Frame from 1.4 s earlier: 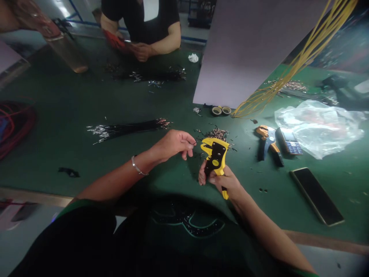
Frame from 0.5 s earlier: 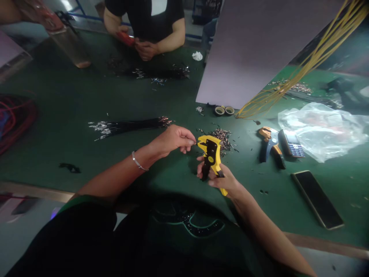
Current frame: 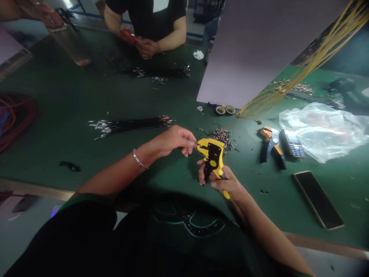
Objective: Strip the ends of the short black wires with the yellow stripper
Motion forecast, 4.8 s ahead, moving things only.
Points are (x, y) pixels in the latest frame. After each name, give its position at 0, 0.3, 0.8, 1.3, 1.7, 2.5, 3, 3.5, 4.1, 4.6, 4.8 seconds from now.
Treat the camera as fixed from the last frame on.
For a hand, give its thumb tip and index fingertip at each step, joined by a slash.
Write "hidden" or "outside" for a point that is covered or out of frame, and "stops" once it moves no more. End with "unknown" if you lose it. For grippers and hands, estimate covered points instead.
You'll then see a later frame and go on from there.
right hand: (211, 185)/(200, 163) (211, 186)/(200, 166) (211, 186)/(201, 171) (209, 185)/(204, 174) (206, 186)/(205, 179) (204, 186)/(205, 181) (207, 181)/(208, 174) (209, 185)/(204, 175) (209, 186)/(201, 172) (207, 185)/(202, 175) (206, 184)/(203, 175)

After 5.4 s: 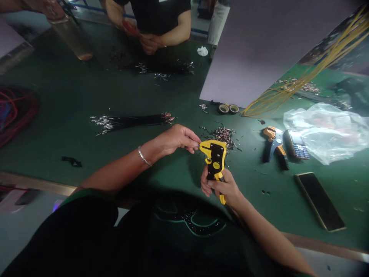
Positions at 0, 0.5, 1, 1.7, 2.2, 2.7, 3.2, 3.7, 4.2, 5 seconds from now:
yellow wire stripper: (216, 161) (217, 159) (220, 156) (220, 153) (221, 153) (237, 142) (234, 141) (231, 142) (235, 140) (215, 147)
short black wire: (199, 145) (200, 145) (200, 142) (197, 137) (199, 139) (208, 154) (211, 160) (210, 158) (211, 158) (202, 135)
left hand: (198, 147)/(200, 143) (198, 146)/(199, 143) (198, 143)/(199, 139) (199, 140)/(198, 135) (200, 138)/(198, 135) (209, 154)/(209, 152) (211, 159)/(210, 156) (209, 158)/(211, 156) (211, 159)/(214, 161) (199, 136)/(201, 137)
right hand: (206, 183)/(206, 177) (206, 181)/(208, 177) (211, 181)/(207, 169) (215, 177)/(208, 162) (213, 178)/(207, 162) (216, 161)/(220, 146) (212, 161)/(216, 150) (211, 160)/(215, 151) (216, 159)/(218, 150) (202, 169)/(202, 153)

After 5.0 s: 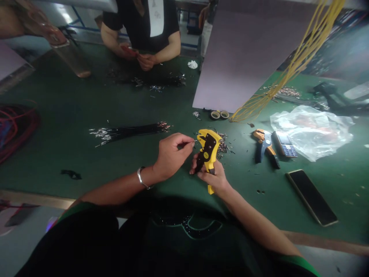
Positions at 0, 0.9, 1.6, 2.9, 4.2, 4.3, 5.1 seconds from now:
short black wire: (195, 142) (198, 152) stops
left hand: (192, 143)/(195, 143) (195, 151)/(198, 155) (194, 154)/(198, 158) (194, 156)/(196, 160) (195, 155)/(197, 160) (195, 154)/(197, 160) (192, 153)/(197, 156)
right hand: (197, 173)/(197, 158) (198, 173)/(198, 161) (199, 173)/(201, 168) (198, 173)/(199, 171) (199, 172)/(200, 171) (199, 173)/(200, 171) (198, 174)/(197, 167)

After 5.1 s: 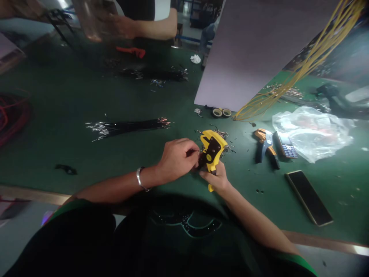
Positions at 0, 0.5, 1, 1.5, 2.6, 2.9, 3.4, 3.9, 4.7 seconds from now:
yellow wire stripper: (212, 152) (210, 153) (209, 154) (209, 155) (207, 155) (208, 155) (207, 153) (215, 148) (221, 146)
left hand: (194, 151)/(199, 154) (196, 152)/(199, 156) (197, 153)/(199, 157) (196, 153)/(198, 158) (197, 154)/(198, 159) (197, 154)/(198, 159) (196, 153)/(198, 157) (198, 149)/(198, 152) (199, 109)/(201, 110)
right hand: (199, 172)/(198, 165) (199, 172)/(198, 166) (198, 172)/(198, 167) (198, 171)/(199, 168) (198, 171)/(199, 167) (199, 171)/(199, 168) (199, 169)/(199, 166) (204, 164)/(204, 154) (209, 158)/(210, 149)

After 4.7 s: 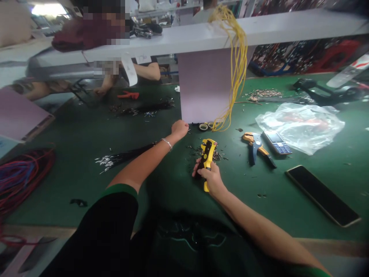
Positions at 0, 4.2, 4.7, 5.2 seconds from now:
yellow wire stripper: (207, 158) (166, 178) (186, 166) (187, 169)
right hand: (198, 170)/(199, 162) (178, 197)/(174, 184) (190, 177)/(192, 167) (190, 195)/(188, 182)

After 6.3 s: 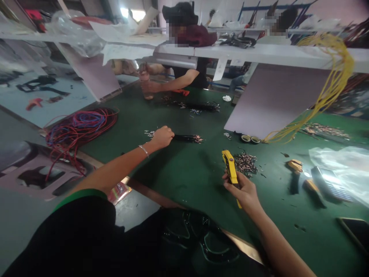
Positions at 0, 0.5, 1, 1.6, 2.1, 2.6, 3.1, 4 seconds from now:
yellow wire stripper: (231, 171) (236, 170) (237, 169) (261, 168) (268, 168) (271, 169) (264, 167) (279, 170)
short black wire: hidden hidden (185, 127) (229, 173) (222, 169) (221, 168) (213, 169) (219, 160)
left hand: (172, 137)/(173, 139) (181, 137)/(181, 140) (183, 129)/(185, 129) (225, 171)/(226, 174) (220, 170)/(222, 171) (218, 170)/(221, 171) (212, 170)/(216, 172) (218, 160)/(220, 164)
right hand: (224, 182)/(225, 176) (228, 181)/(228, 173) (229, 181)/(228, 173) (250, 180)/(245, 167) (258, 178)/(250, 166) (260, 178)/(252, 165) (253, 178)/(243, 164) (261, 178)/(263, 168)

